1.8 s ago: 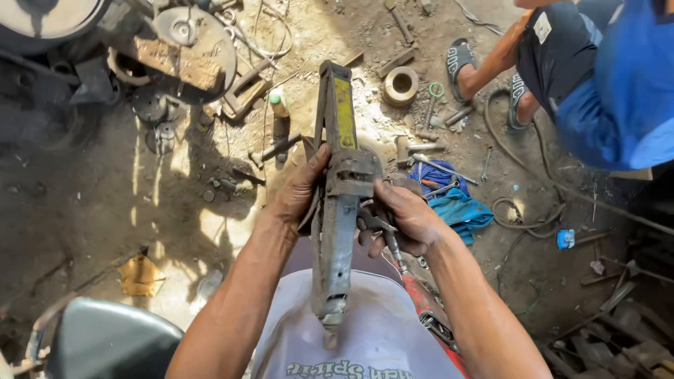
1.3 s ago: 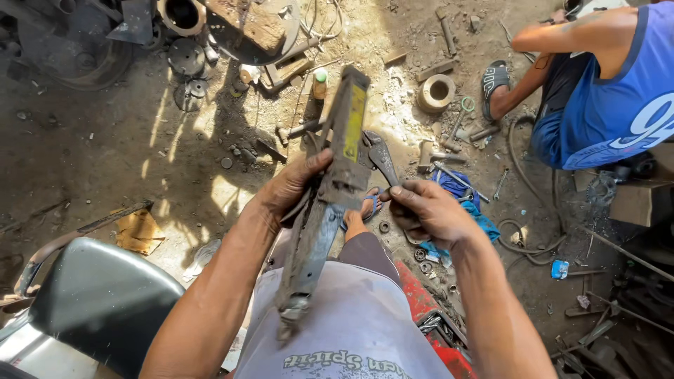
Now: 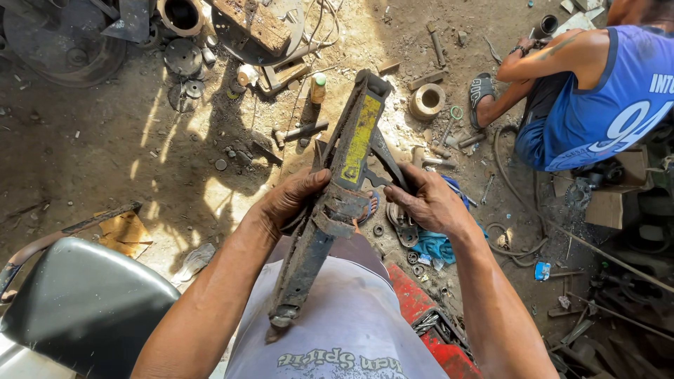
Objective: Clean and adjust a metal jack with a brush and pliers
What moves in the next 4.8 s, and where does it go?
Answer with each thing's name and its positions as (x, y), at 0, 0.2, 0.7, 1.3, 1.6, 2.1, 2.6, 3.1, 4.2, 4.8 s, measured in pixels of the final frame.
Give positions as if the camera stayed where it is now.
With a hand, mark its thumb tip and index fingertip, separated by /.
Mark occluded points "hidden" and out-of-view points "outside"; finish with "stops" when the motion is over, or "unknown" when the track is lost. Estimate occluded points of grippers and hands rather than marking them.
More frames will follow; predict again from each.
metal scissor jack with yellow label: (335, 198) (337, 194) (335, 208) (344, 204) (349, 221) (355, 216) (298, 155) (308, 148) (294, 181) (287, 176)
metal locking pliers: (388, 163) (391, 166) (396, 176) (383, 185) (394, 228) (404, 208) (412, 231) (352, 290) (377, 197) (327, 185)
left hand: (338, 177)/(345, 184) (344, 179)/(352, 179) (343, 198)/(355, 194) (355, 195)/(361, 193) (365, 232)/(370, 218) (376, 221)/(380, 208) (295, 122)/(318, 126) (295, 105)/(320, 127) (276, 138)/(313, 137) (277, 156)/(293, 158)
right hand: (390, 195)/(387, 187) (390, 186)/(400, 190) (395, 193)/(398, 195) (381, 208)/(380, 202) (368, 213)/(386, 215) (393, 214)/(390, 182) (420, 275)/(396, 217) (376, 340)/(338, 296) (384, 211)/(364, 193) (368, 217)/(370, 207)

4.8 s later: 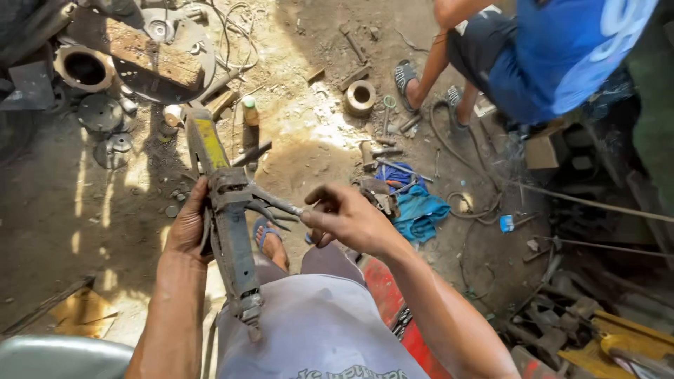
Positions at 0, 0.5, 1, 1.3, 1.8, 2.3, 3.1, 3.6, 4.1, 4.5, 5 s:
metal scissor jack with yellow label: (225, 205) (213, 201) (215, 206) (222, 209) (225, 206) (220, 204) (224, 204) (247, 211) (257, 225) (273, 227) (274, 225)
metal locking pliers: (269, 203) (263, 198) (265, 204) (273, 205) (276, 203) (272, 205) (280, 208) (292, 221) (304, 203) (315, 235) (305, 181)
left hand: (207, 188)/(228, 185) (201, 183)/(218, 181) (206, 189)/(217, 197) (214, 190)/(223, 199) (218, 190)/(226, 196) (216, 190)/(224, 193) (222, 193)/(228, 181) (247, 205)/(253, 193) (253, 213)/(262, 206) (286, 214)/(290, 204) (281, 224)/(286, 204)
right hand: (303, 224)/(308, 213) (310, 203)/(319, 223) (318, 206)/(319, 231) (319, 212)/(326, 234) (323, 204)/(325, 235) (312, 217)/(319, 232) (340, 209)/(320, 238) (278, 235)/(291, 245) (293, 244)/(292, 242) (296, 238)/(301, 251) (296, 202)/(302, 222)

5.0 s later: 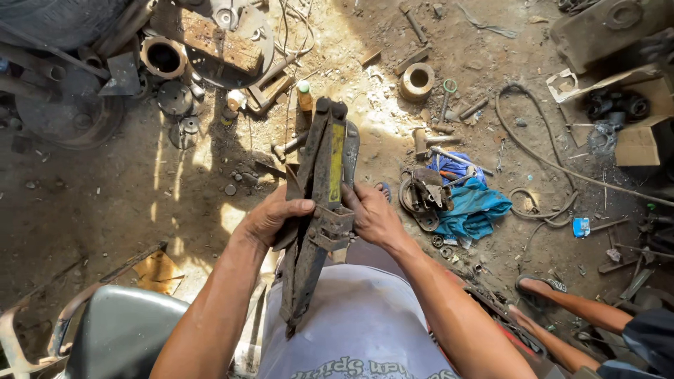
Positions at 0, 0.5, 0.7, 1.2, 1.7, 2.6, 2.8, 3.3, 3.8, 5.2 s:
metal scissor jack with yellow label: (318, 211) (305, 215) (302, 217) (306, 231) (286, 223) (279, 148) (281, 147) (292, 126) (321, 142) (285, 73)
metal locking pliers: (351, 168) (349, 175) (360, 179) (360, 193) (372, 183) (317, 268) (323, 272) (335, 273) (344, 287) (387, 175)
left hand: (325, 210)/(331, 191) (309, 231)/(321, 192) (299, 249)/(315, 201) (291, 276)/(325, 228) (275, 254)/(317, 213) (258, 117)/(279, 119) (258, 115)/(280, 117) (264, 92)/(291, 90) (308, 114)/(344, 110) (325, 75)/(280, 96)
right hand: (341, 189)/(346, 210) (344, 209)/(351, 222) (367, 215)/(370, 226) (360, 209)/(348, 211) (373, 217)/(338, 189) (340, 300)/(315, 300) (341, 306)/(324, 302) (328, 317)/(329, 308) (348, 325)/(347, 323) (410, 188)/(419, 177)

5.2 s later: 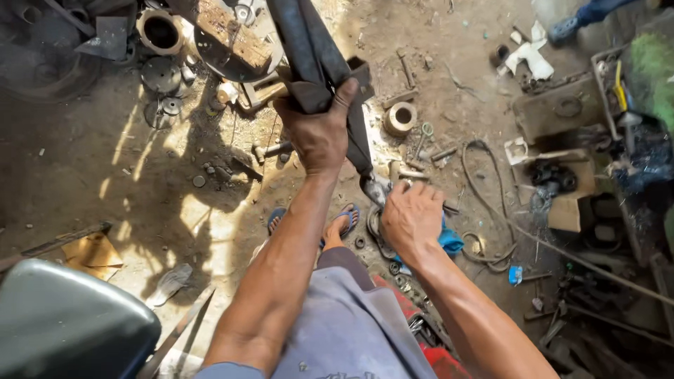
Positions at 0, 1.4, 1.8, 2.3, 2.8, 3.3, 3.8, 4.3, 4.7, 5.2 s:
metal scissor jack with yellow label: (321, 79) (321, 106) (337, 129) (334, 137) (323, 134) (319, 146) (309, 151) (319, 167) (323, 175) (269, 98)
metal locking pliers: (379, 192) (403, 202) (437, 190) (468, 192) (400, 230) (416, 220) (404, 224) (422, 206) (422, 194) (418, 187)
left hand: (359, 89)/(308, 98) (319, 99)/(311, 89) (312, 100)/(328, 107) (318, 131)/(335, 124) (360, 181)/(357, 159) (332, 172)/(316, 148) (323, 176)/(306, 144) (311, 163)/(310, 168) (312, 157)/(313, 170) (204, 153)/(240, 79)
right hand: (398, 207)/(407, 199) (383, 206)/(384, 209) (431, 183)/(436, 183) (458, 178)/(464, 178) (380, 236)/(382, 240) (394, 223)/(392, 241) (379, 230)/(384, 244) (417, 203)/(423, 203) (419, 199)/(433, 184) (390, 178)/(382, 197)

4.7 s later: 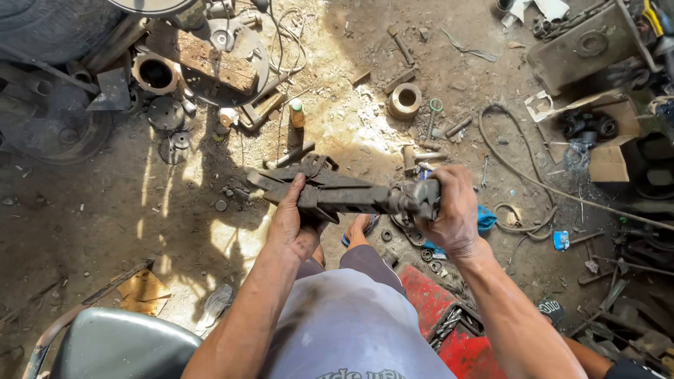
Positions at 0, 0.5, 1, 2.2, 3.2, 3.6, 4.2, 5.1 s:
metal scissor jack with yellow label: (321, 193) (228, 157) (272, 174) (231, 160) (137, 207) (223, 183) outside (167, 157)
metal locking pliers: (423, 198) (412, 199) (407, 191) (389, 213) (337, 235) (382, 188) (330, 218) (346, 238)
left hand: (306, 180)/(312, 188) (170, 234)/(198, 143) (211, 147)/(250, 172) (186, 161)/(192, 168) (39, 157)/outside (99, 176)/(161, 168) outside (203, 191)/(116, 115)
right hand: (421, 204)/(434, 186) (381, 194)/(376, 215) (399, 188)/(402, 187) (368, 215)/(376, 234) (320, 244)/(323, 256) (365, 198)/(371, 205) (308, 227)/(318, 246) (328, 261)/(333, 254)

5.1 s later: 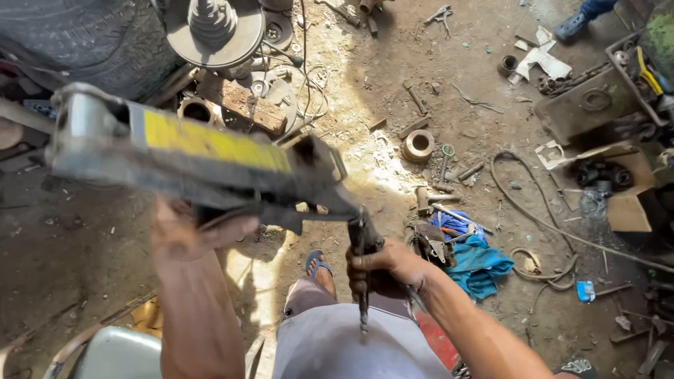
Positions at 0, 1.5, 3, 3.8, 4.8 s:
metal scissor jack with yellow label: (226, 168) (331, 146) (411, 66) (497, 57) (451, 111)
metal locking pliers: (363, 253) (454, 277) (570, 192) (584, 59) (492, 84)
left hand: (251, 197)/(194, 135) (291, 143)/(286, 124) (411, 57)/(397, 64) (498, 48)/(485, 61) (452, 107)/(444, 112)
right hand: (347, 274)/(351, 268) (451, 278)/(449, 272) (562, 201)/(574, 223) (595, 70)/(600, 72) (454, 114)/(453, 119)

